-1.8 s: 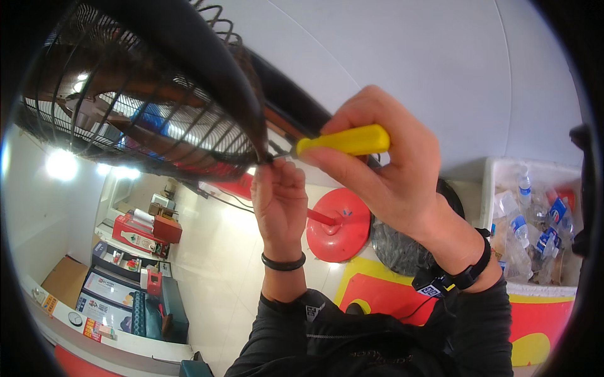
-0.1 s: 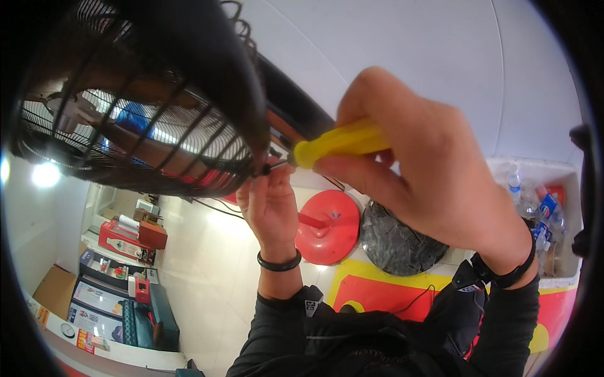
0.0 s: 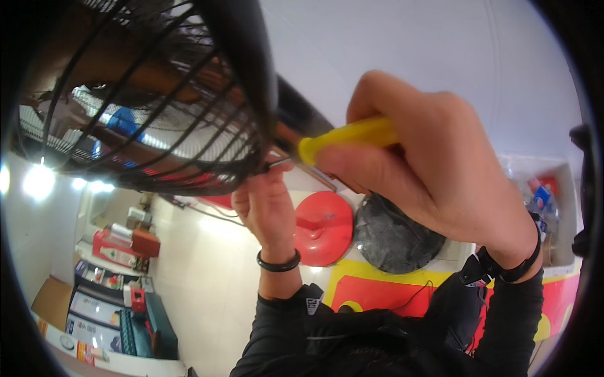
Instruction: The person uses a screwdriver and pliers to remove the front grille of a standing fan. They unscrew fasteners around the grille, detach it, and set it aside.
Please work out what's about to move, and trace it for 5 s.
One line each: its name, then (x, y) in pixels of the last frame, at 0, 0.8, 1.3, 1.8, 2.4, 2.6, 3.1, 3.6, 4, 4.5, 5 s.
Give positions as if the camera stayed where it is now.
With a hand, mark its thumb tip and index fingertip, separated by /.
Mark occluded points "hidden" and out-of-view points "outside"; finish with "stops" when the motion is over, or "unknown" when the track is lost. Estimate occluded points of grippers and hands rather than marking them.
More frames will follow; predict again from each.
yellow-handled screwdriver: (316, 148) (307, 147) (317, 145) (309, 156) (335, 153) (325, 151) (337, 165) (338, 151) (332, 157) (337, 159) (340, 159)
left hand: (251, 175)/(251, 162) (251, 176)/(264, 167) (251, 168)/(279, 158) (254, 170)/(270, 181) (258, 166)/(278, 178) (260, 165)/(278, 177) (263, 167)/(281, 178) (256, 170)/(281, 179) (261, 166)/(278, 172) (262, 163)/(280, 171) (263, 161)/(277, 165)
right hand: (343, 158)/(371, 133) (330, 131)/(361, 131) (346, 140)/(364, 122) (335, 153)/(358, 137) (343, 149)/(380, 182) (328, 144)/(371, 162) (370, 174)/(354, 154) (331, 142)/(382, 178) (328, 169)/(350, 146) (326, 146)/(366, 186) (340, 174)/(364, 163)

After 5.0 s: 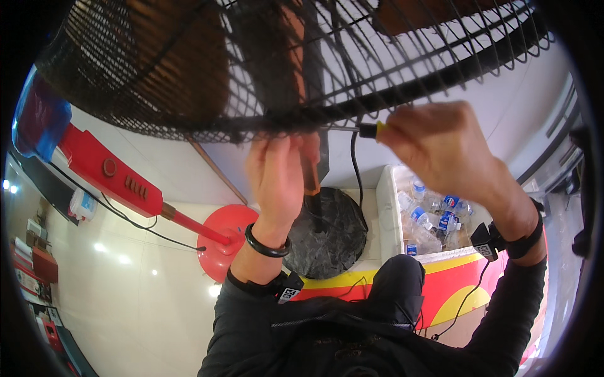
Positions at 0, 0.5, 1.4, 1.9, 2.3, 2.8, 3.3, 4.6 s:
yellow-handled screwdriver: (379, 131) (393, 123) (403, 133) (392, 139) (397, 128) (438, 125) hidden (68, 281)
left hand: (273, 130)/(292, 135) (288, 128)/(310, 114) (298, 135)/(322, 117) (298, 134)/(321, 128) (297, 135)/(322, 123) (334, 153)/(340, 141) (251, 218)/(261, 210) unknown
right hand: (378, 143)/(402, 135) (419, 89)/(394, 127) (402, 142)/(412, 140) (396, 132)/(403, 170) (403, 136)/(401, 148) (446, 141)/(428, 121) (487, 93)/(471, 112) (66, 281)/(70, 285)

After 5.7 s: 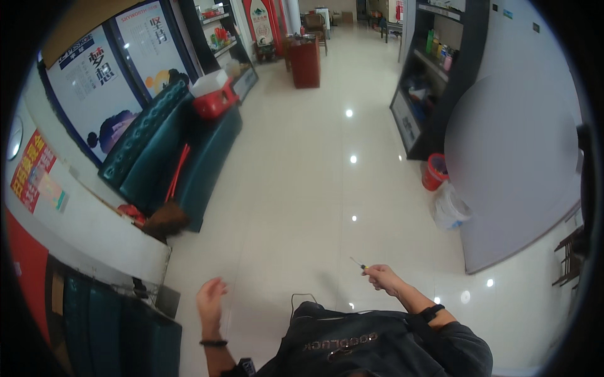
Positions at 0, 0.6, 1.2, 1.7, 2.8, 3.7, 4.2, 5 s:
yellow-handled screwdriver: (365, 269) (356, 149) (306, 77) (305, 60) (293, 47) (288, 47) (288, 57) (284, 51)
left hand: (220, 285)/(219, 280) (278, 98)/(279, 98) (243, 73)/(243, 74) (272, 48)/(272, 49) (291, 58)/(294, 61) (289, 53)/(289, 51) (282, 53)/(284, 52) (282, 56)/(283, 57)
right hand: (366, 272)/(364, 276) (354, 149)/(353, 153) (306, 76)/(306, 79) (302, 61)/(304, 62) (292, 47)/(292, 48) (286, 47)/(286, 48) (287, 56)/(288, 57) (286, 49)/(287, 48)

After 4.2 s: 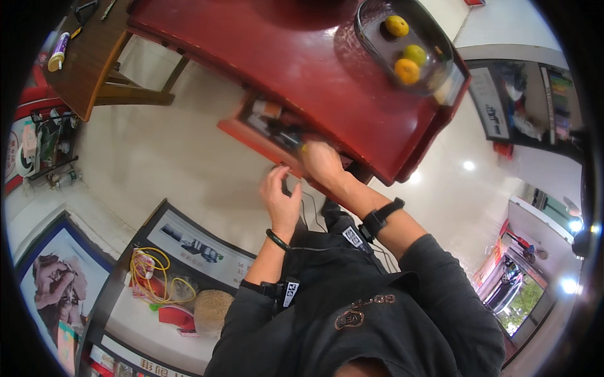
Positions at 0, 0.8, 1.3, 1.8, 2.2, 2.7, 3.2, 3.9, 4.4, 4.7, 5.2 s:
yellow-handled screwdriver: (301, 146) (409, 220) (456, 258) (498, 268) (495, 286) (506, 271) (498, 278) (506, 277) (514, 270) (517, 263) (517, 259)
blue and yellow pliers: (281, 135) (302, 144) (462, 244) (505, 262) (498, 283) (519, 249) (513, 268) (520, 259) (522, 258) (521, 252) (520, 248)
left hand: (297, 183)/(287, 167) (302, 187)/(303, 179) (316, 154)/(317, 147) (492, 271)/(499, 258) (492, 283)/(495, 278) (517, 250)/(516, 247) (513, 267)/(510, 267) (519, 259)/(518, 257) (520, 259)/(520, 256) (519, 253)/(519, 251) (518, 250)/(520, 246)
right hand: (307, 154)/(309, 152) (320, 168)/(325, 158) (455, 256)/(458, 251) (501, 266)/(499, 265) (498, 281)/(496, 282) (507, 271)/(505, 269) (499, 276)/(498, 276) (506, 276)/(506, 276) (514, 270)/(514, 270) (517, 263)/(516, 263) (517, 259)/(517, 260)

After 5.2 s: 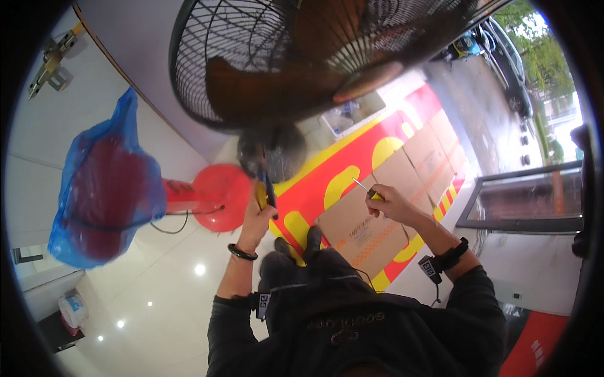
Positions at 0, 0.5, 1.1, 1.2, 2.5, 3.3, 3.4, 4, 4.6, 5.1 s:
yellow-handled screwdriver: (374, 195) (337, 146) (330, 120) (331, 119) (344, 88) (352, 85) (352, 83) (332, 89) (345, 96) (344, 96)
blue and yellow pliers: (264, 181) (282, 151) (284, 115) (284, 113) (290, 117) (287, 113) (285, 114) (269, 123) (263, 125) (262, 126)
left hand: (272, 208)/(259, 178) (282, 174)/(275, 145) (285, 135)/(283, 121) (285, 134)/(283, 121) (287, 130)/(287, 124) (281, 124)/(282, 122) (278, 125)/(280, 122) (266, 133)/(270, 126) (261, 135)/(265, 127) (260, 135)/(263, 128)
right hand: (369, 202)/(371, 204) (336, 153)/(339, 153) (326, 126)/(327, 126) (327, 125)/(328, 124) (339, 93)/(340, 94) (351, 88)/(347, 83) (350, 86)/(348, 80) (338, 92)/(334, 85) (349, 101)/(345, 92) (349, 95)/(347, 95)

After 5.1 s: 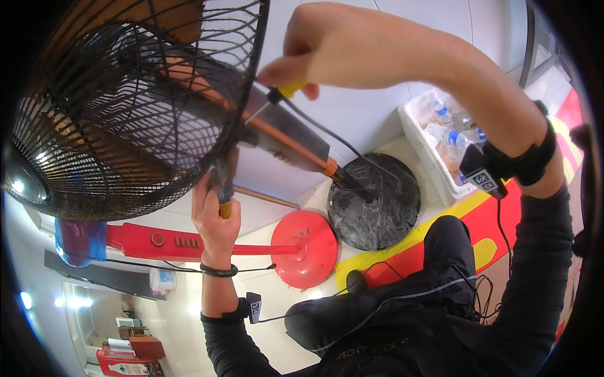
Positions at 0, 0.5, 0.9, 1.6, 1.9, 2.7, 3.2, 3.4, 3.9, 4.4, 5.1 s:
yellow-handled screwdriver: (282, 90) (287, 91) (281, 80) (278, 85) (280, 84) (270, 79) (280, 80) (296, 93) (308, 75) (310, 80) (304, 79)
blue and yellow pliers: (225, 184) (229, 183) (229, 180) (228, 184) (227, 182) (221, 183) (229, 180) (233, 176) stops
right hand: (275, 79)/(325, 81) (286, 86)/(299, 84) (284, 71)/(296, 61) (282, 85)/(290, 74) (284, 72)/(293, 67) (277, 71)/(305, 75) (294, 83)/(284, 65) (294, 107)/(336, 112) (306, 90)/(310, 70) (317, 79)/(312, 74) (296, 55)/(331, 83)

